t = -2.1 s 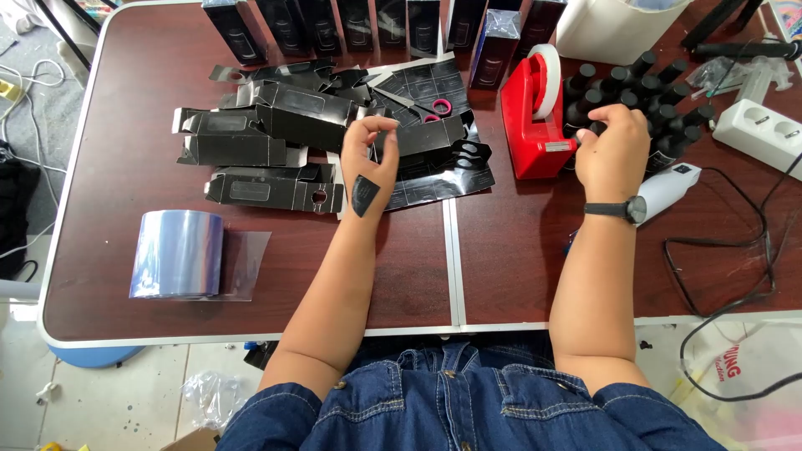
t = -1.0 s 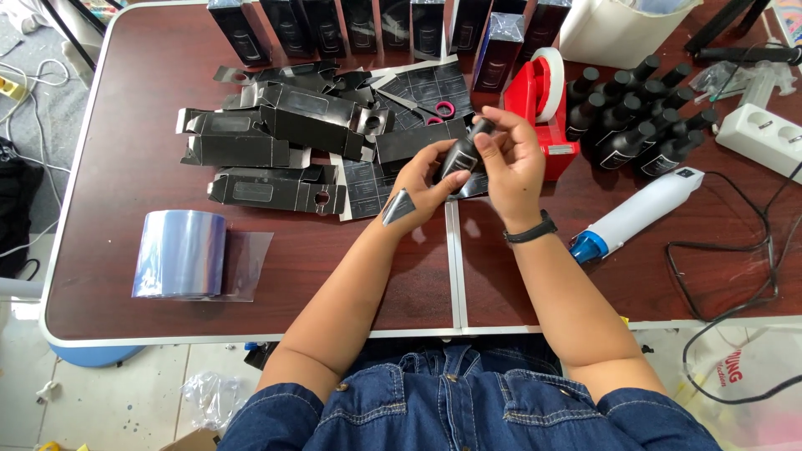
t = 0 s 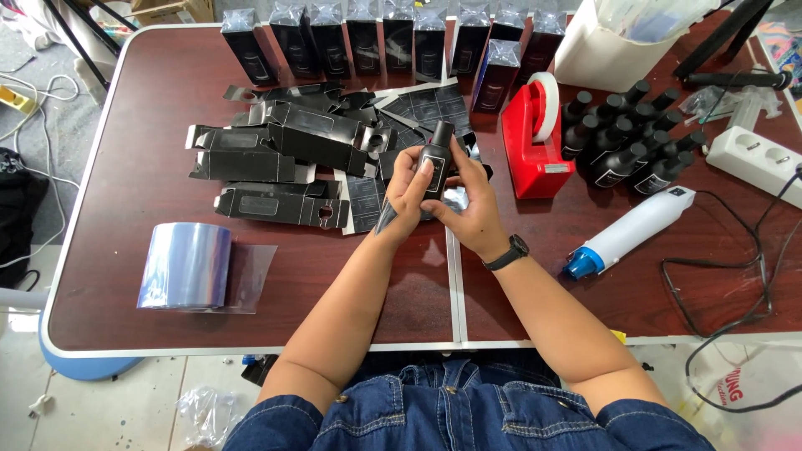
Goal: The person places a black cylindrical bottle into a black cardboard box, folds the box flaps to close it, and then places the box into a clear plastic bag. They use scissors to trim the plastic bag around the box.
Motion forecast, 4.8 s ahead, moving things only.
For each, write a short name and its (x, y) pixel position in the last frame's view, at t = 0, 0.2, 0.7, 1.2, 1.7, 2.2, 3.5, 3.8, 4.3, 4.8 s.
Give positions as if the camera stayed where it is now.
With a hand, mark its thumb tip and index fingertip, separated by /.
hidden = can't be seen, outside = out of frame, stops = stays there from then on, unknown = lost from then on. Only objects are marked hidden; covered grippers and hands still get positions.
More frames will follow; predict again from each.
black cylindrical bottle: (435, 162) (436, 162) (439, 163) (440, 108) (439, 75) (431, 76) (427, 80) (431, 83) stops
left hand: (424, 164)/(429, 153) (423, 163)/(428, 154) (434, 166)/(435, 151) (425, 114)/(430, 103) (420, 78)/(424, 67) (417, 82)/(425, 70) (420, 84)/(424, 74) (421, 85)/(427, 75) (407, 90)/(418, 81) (413, 89)/(424, 83)
right hand: (421, 203)/(454, 139) (421, 203)/(454, 139) (431, 191)/(449, 140) (449, 105)/(443, 93) (450, 55)/(446, 36) (444, 68)/(441, 41) (437, 66)/(427, 48) (444, 68)/(435, 52) (439, 69)/(432, 55) (433, 71)/(428, 52)

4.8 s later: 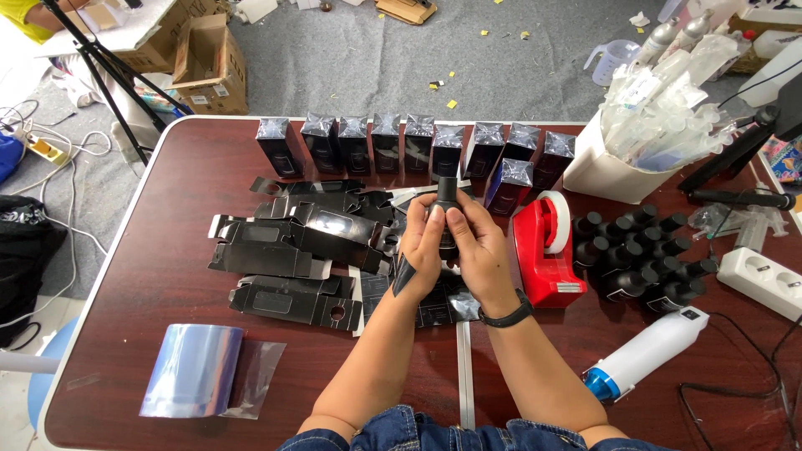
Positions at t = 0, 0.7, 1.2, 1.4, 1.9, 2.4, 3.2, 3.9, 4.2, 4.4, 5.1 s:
left hand: (431, 210)/(441, 201) (441, 214)/(445, 202) (430, 209)/(438, 201) (443, 212)/(446, 200) (412, 204)/(425, 199) (432, 217)/(431, 194) (447, 224)/(438, 192) (440, 221)/(438, 208) (433, 213)/(435, 203) (434, 215)/(431, 199) (439, 219)/(432, 197)
right hand: (452, 208)/(448, 187) (457, 208)/(453, 185) (453, 211)/(451, 186) (453, 207)/(451, 186) (435, 227)/(445, 179) (447, 225)/(449, 184) (449, 231)/(455, 186) (476, 205)/(475, 191) (475, 206)/(475, 192) (476, 206)/(470, 197) (471, 207)/(465, 197)

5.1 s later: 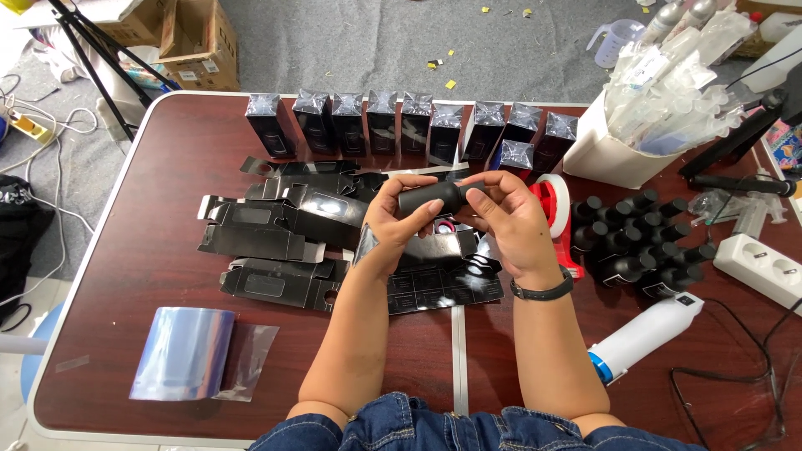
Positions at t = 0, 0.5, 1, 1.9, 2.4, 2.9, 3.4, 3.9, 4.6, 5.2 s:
black cylindrical bottle: (440, 198) (438, 198) (440, 196) (448, 194) (451, 195) (455, 195) stops
left hand: (437, 202)/(430, 178) (430, 193)/(424, 179) (438, 199)/(428, 181) (449, 209)/(431, 176) (449, 209)/(431, 174) (451, 208)/(434, 171) (453, 211)/(438, 173) (443, 200)/(435, 173) (435, 191)/(432, 174) (437, 199)/(433, 173)
right hand: (470, 189)/(465, 179) (467, 190)/(464, 182) (465, 188)/(461, 179) (472, 185)/(464, 178) (477, 183)/(468, 177) (474, 184)/(465, 175) (484, 179)/(470, 173) (485, 181)/(473, 176) (472, 191)/(471, 176) (467, 193)/(464, 176)

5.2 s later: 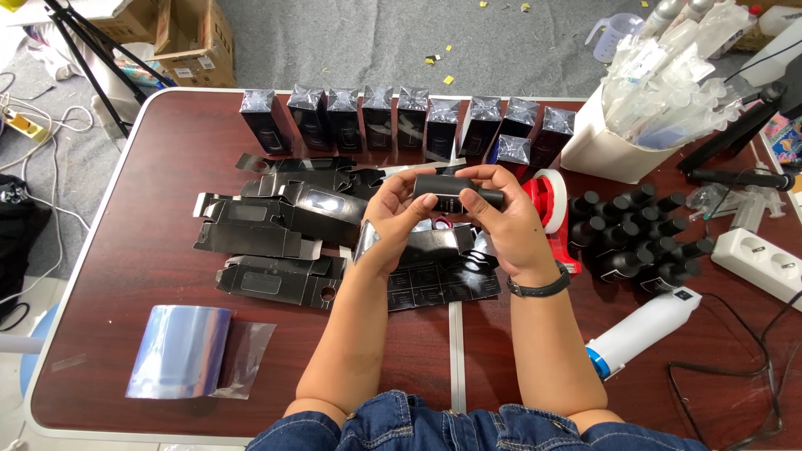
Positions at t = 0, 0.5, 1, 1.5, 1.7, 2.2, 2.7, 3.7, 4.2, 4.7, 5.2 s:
black cylindrical bottle: (455, 194) (458, 191) (457, 186) (463, 186) (461, 189) (461, 189) (465, 197) (468, 201) (465, 197) (463, 186) (539, 172)
left hand: (433, 195)/(429, 169) (440, 202)/(427, 167) (437, 201)/(425, 167) (446, 212)/(434, 171) (450, 223)/(439, 178) (459, 219)/(444, 187) (465, 216)/(459, 206) (472, 221)/(461, 200) (471, 222)/(455, 205) (430, 189)/(443, 196) (433, 202)/(435, 186)
right hand: (463, 189)/(461, 172) (459, 195)/(470, 166) (460, 197)/(480, 175) (492, 175)/(496, 159) (491, 174)/(492, 153) (489, 174)/(485, 155) (494, 173)/(481, 155) (503, 171)/(478, 158) (490, 177)/(490, 132) (436, 210)/(484, 145) (578, 166)/(504, 160)

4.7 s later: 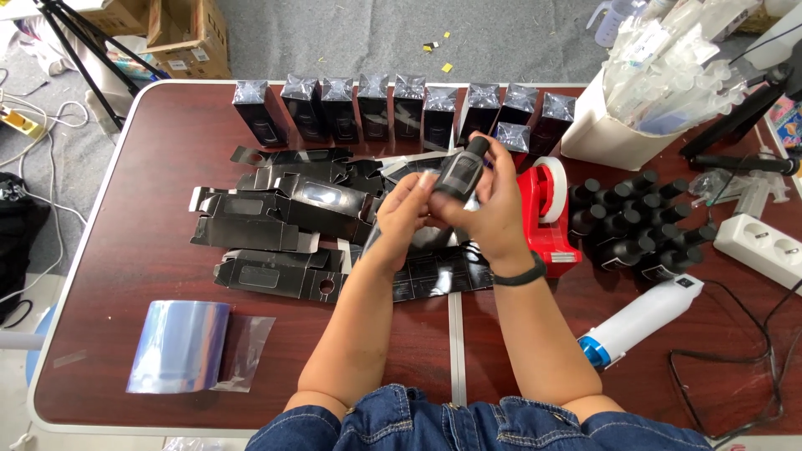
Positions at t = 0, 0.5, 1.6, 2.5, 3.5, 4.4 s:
black cylindrical bottle: (460, 173) (538, 158) (512, 188) (511, 170) (479, 207) (456, 211)
black cardboard box: (426, 238) (426, 238) (438, 221) (434, 238) (434, 246) (423, 224)
left hand: (427, 177)/(441, 184) (429, 190)/(431, 174) (439, 237)/(425, 206) (428, 233)/(426, 209) (425, 232)/(436, 218) (387, 206)/(387, 208)
right hand: (433, 198)/(481, 131) (578, 151)/(503, 145) (470, 212)/(533, 136) (498, 173)/(539, 150) (473, 221)/(500, 183) (462, 207)/(474, 184)

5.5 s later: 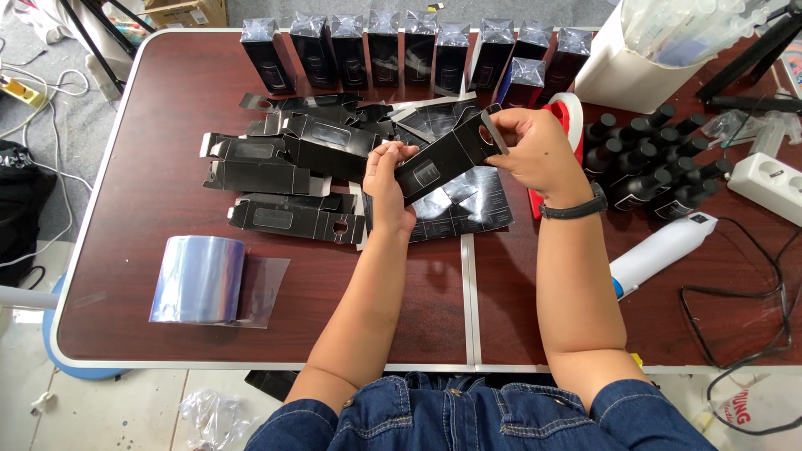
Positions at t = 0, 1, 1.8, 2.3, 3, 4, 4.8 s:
black cardboard box: (435, 164) (428, 164) (422, 171) (421, 172) (418, 174) stops
left hand: (393, 148)/(398, 145) (382, 149)/(384, 141) (383, 154)/(385, 140) (383, 154)/(384, 141) (383, 157)/(383, 143) (376, 156)/(378, 142) (370, 157)/(371, 144)
right hand: (465, 154)/(469, 132) (482, 121)/(481, 117) (469, 139)/(470, 131) (461, 152)/(463, 146) (454, 152)/(451, 151) (460, 153)/(439, 169) (453, 152)/(452, 153)

